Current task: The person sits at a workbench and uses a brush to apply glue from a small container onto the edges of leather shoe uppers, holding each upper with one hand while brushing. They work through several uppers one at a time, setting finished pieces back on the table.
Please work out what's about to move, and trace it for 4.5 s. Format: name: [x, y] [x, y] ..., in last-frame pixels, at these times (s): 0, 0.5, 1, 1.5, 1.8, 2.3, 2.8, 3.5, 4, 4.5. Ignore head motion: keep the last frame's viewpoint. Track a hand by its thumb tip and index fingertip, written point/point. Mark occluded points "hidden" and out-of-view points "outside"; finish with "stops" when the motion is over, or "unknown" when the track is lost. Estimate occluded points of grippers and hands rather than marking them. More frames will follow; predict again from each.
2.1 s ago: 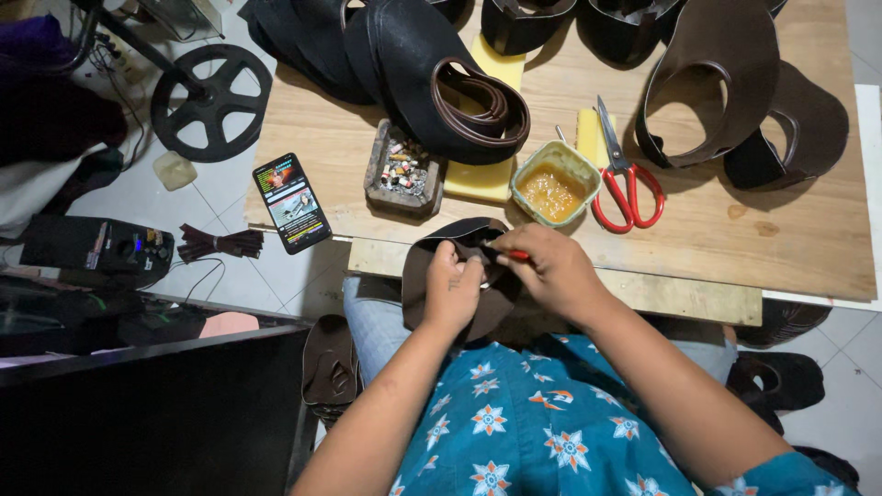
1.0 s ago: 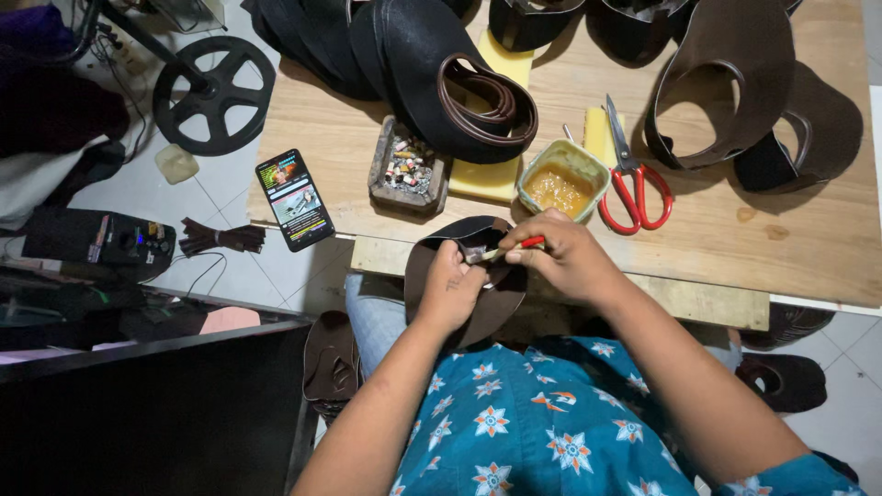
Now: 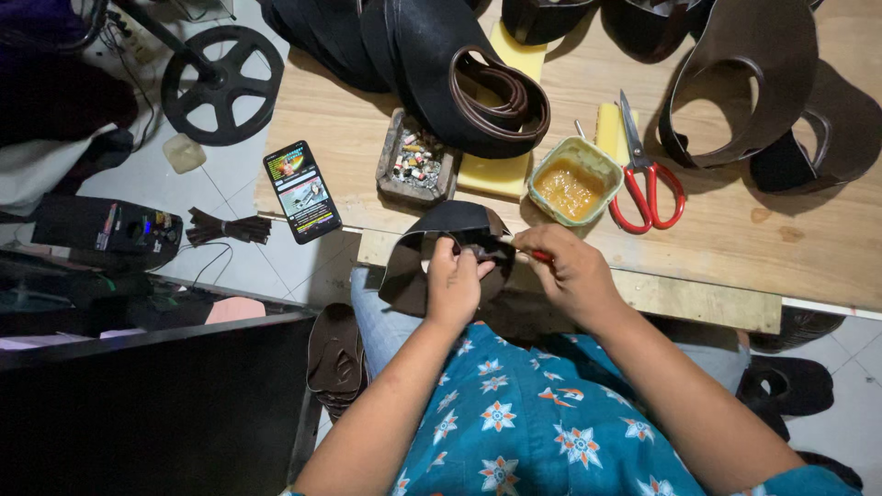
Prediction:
red-handled glue brush: [526, 251] [519, 260] [604, 182] [535, 249] [509, 257] [510, 258] [514, 270] [491, 247] [495, 259] [602, 247]
black and brown leather shoe upper: [446, 259] [445, 259] [447, 260] [450, 261] [446, 263] [448, 263] [448, 267] [448, 267] [451, 269] [459, 274]
left hand: [472, 248]/[473, 236] [470, 251]/[474, 237] [474, 253]/[481, 235] [474, 254]/[480, 248] [468, 254]/[476, 241] [475, 251]/[484, 254] [452, 241]/[456, 248] [464, 240]/[467, 251] [456, 239]/[459, 252] [473, 246]/[470, 259]
right hand: [530, 258]/[522, 241] [511, 271]/[508, 251] [592, 186]/[599, 177] [541, 256]/[541, 242] [503, 271]/[502, 254] [510, 275]/[508, 254] [509, 283]/[511, 270] [482, 257]/[478, 237] [498, 275]/[493, 259] [614, 238]/[614, 219]

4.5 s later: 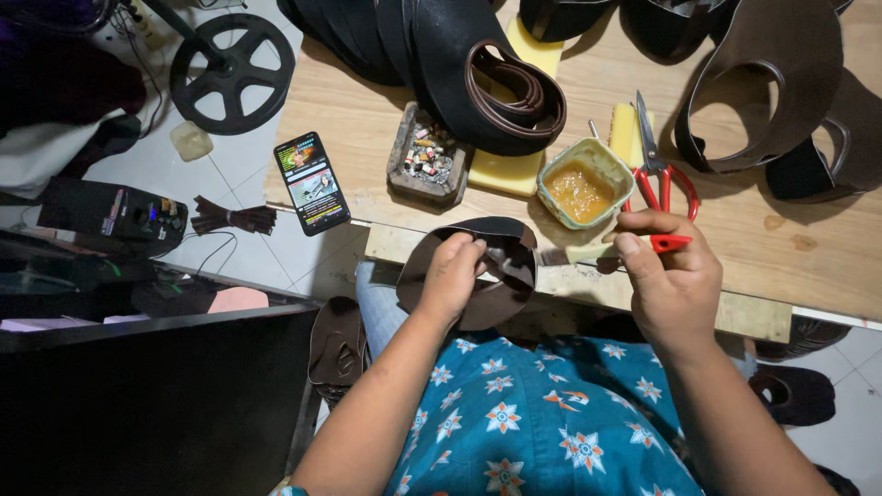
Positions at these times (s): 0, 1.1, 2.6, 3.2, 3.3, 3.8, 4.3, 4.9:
red-handled glue brush: [613, 249] [644, 190] [566, 264] [598, 183] [586, 192] [537, 271] [544, 297] [618, 231]
black and brown leather shoe upper: [466, 271] [464, 269] [451, 258] [455, 253] stops
left hand: [481, 244]/[477, 257] [491, 265]/[484, 251] [500, 263]/[508, 243] stops
right hand: [627, 241]/[627, 222] [655, 185]/[652, 174] [558, 265]/[561, 260] [590, 191]/[597, 181] [577, 193]/[585, 182] [543, 299]/[533, 272] [540, 320]/[546, 294] [602, 241]/[602, 233]

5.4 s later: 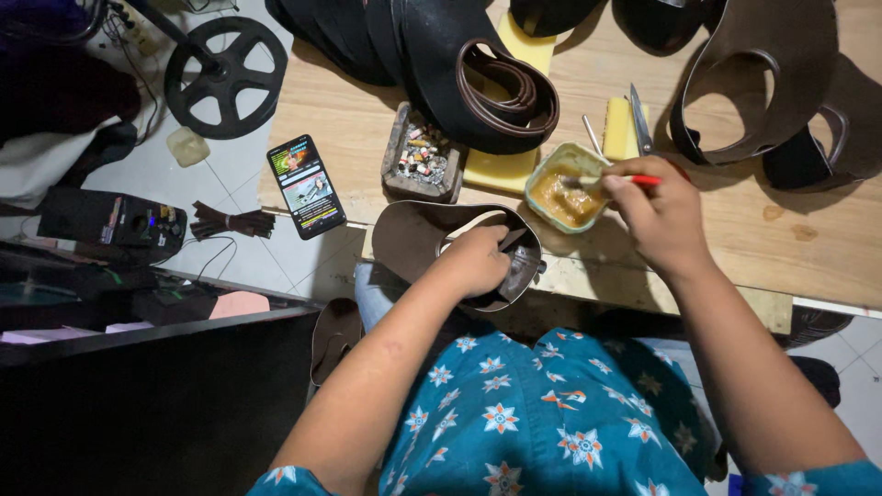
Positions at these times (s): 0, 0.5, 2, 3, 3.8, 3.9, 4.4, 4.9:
red-handled glue brush: [611, 182] [545, 277] [537, 278] [548, 285] [545, 254] [549, 258] [565, 277] [567, 270]
black and brown leather shoe upper: [456, 254] [458, 253] [441, 245] [446, 242] [461, 264] [463, 265] [466, 287] [472, 274]
left hand: [503, 254]/[506, 244] [505, 259]/[502, 252] [495, 252]/[482, 264] [504, 248]/[490, 262] [507, 265]/[518, 266] [508, 267]/[512, 271] [513, 292]/[521, 258] [522, 278]/[526, 248]
right hand: [613, 180]/[613, 174] [544, 298]/[539, 270] [534, 290]/[528, 279] [546, 290]/[547, 278] [546, 298]/[540, 272] [552, 306]/[548, 280] [558, 289]/[553, 278] [564, 314]/[567, 290]

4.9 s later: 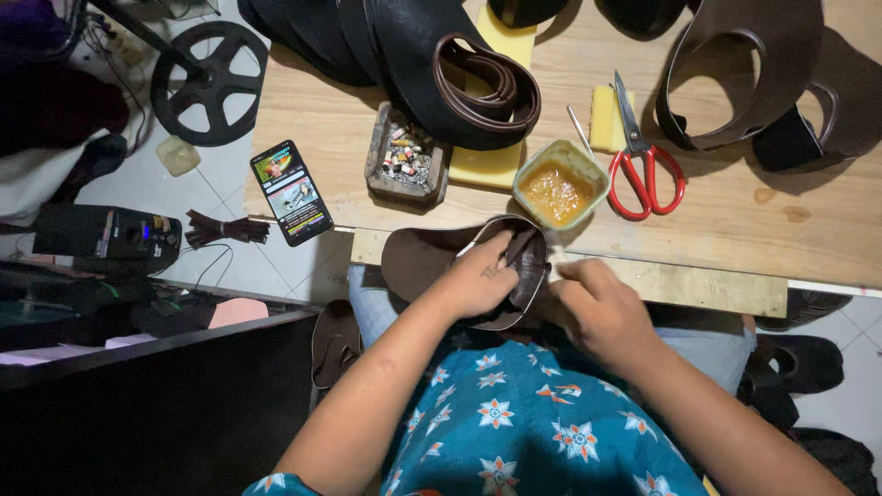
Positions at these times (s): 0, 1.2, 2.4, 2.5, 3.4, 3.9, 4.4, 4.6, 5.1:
red-handled glue brush: [558, 265] [556, 292] [687, 257] [706, 278] [761, 430] [785, 470] hidden hidden hidden
black and brown leather shoe upper: [464, 271] [462, 275] [585, 333] [601, 335] [642, 375] [672, 397] [721, 409] [859, 286] hidden
left hand: [514, 274]/[518, 243] [493, 268]/[497, 236] [546, 333]/[556, 287] [553, 344]/[562, 290] [583, 354]/[577, 323] [647, 396]/[636, 353] [591, 333]/[588, 323] [516, 298]/[516, 295] [435, 339]/[438, 331]
right hand: [556, 309]/[558, 285] [563, 290]/[559, 290] [645, 252]/[630, 230] [654, 281]/[634, 248] [715, 456]/[715, 449] [736, 488]/[717, 477] [845, 404]/[837, 392] [862, 291]/[861, 292] [799, 216]/[803, 224]

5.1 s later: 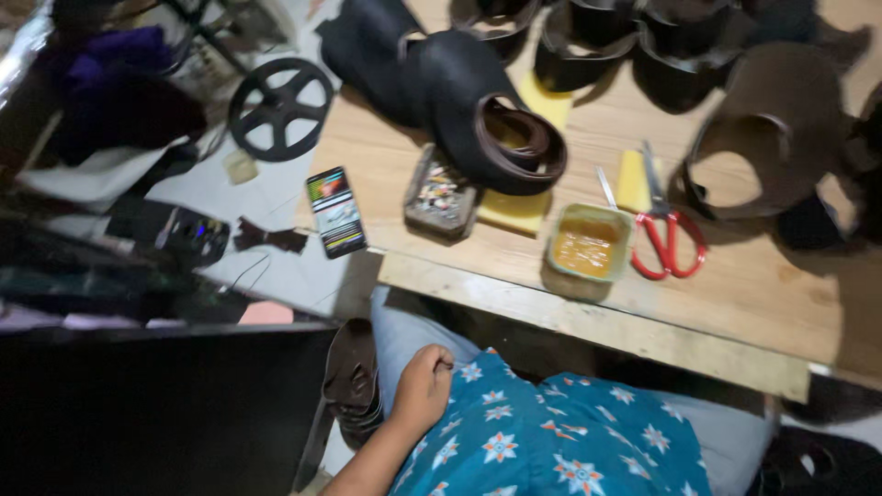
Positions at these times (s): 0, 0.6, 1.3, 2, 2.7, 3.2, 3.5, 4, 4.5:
red-handled glue brush: hidden [803, 361] [776, 360] [621, 416] [399, 266] [356, 244] [363, 256] [621, 330] [684, 327]
left hand: [443, 369]/[447, 362] [355, 242]/[326, 221] [365, 246]/[336, 228] [587, 420]/[608, 356] [440, 348]/[430, 369] [444, 357]/[434, 368] [444, 355]/[436, 358] [436, 335]/[424, 347] [372, 243]/[327, 212]
right hand: [827, 301]/[833, 310] [782, 334]/[790, 341] [749, 346]/[754, 346] [578, 428]/[577, 406] [398, 274]/[383, 235] [359, 245]/[337, 207] [365, 262]/[354, 227] [599, 333]/[613, 323] [659, 322]/[679, 310]

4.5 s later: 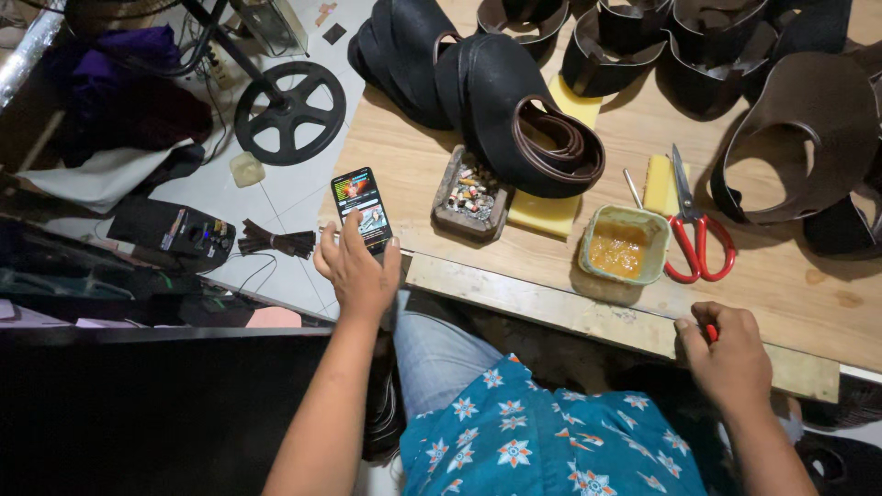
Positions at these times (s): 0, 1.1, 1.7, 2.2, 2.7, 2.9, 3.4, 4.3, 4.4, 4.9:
red-handled glue brush: [708, 331] [698, 335] [846, 460] [778, 432] [739, 401] [746, 401] [714, 383] [623, 335] [623, 327] [591, 312]
black and brown leather shoe upper: [529, 117] [529, 117] [529, 117] [529, 117] [529, 118] [547, 121] [534, 124] [582, 421] [570, 407] [539, 352]
left hand: [397, 245]/[354, 212] [460, 338]/[451, 347] [498, 278]/[488, 293] [534, 174]/[528, 192] [536, 163]/[536, 178] [534, 178]/[533, 189] [488, 170]/[500, 180] [553, 336]/[553, 311] [537, 329]/[540, 299] [534, 312]/[546, 316]
right hand: [682, 325]/[702, 314] [676, 328]/[688, 319] [823, 425]/[826, 457] [746, 400]/[765, 420] [711, 377]/[730, 393] [712, 375]/[734, 392] [680, 363]/[703, 373] [592, 345]/[612, 326] [593, 333]/[608, 317] [582, 305]/[596, 292]

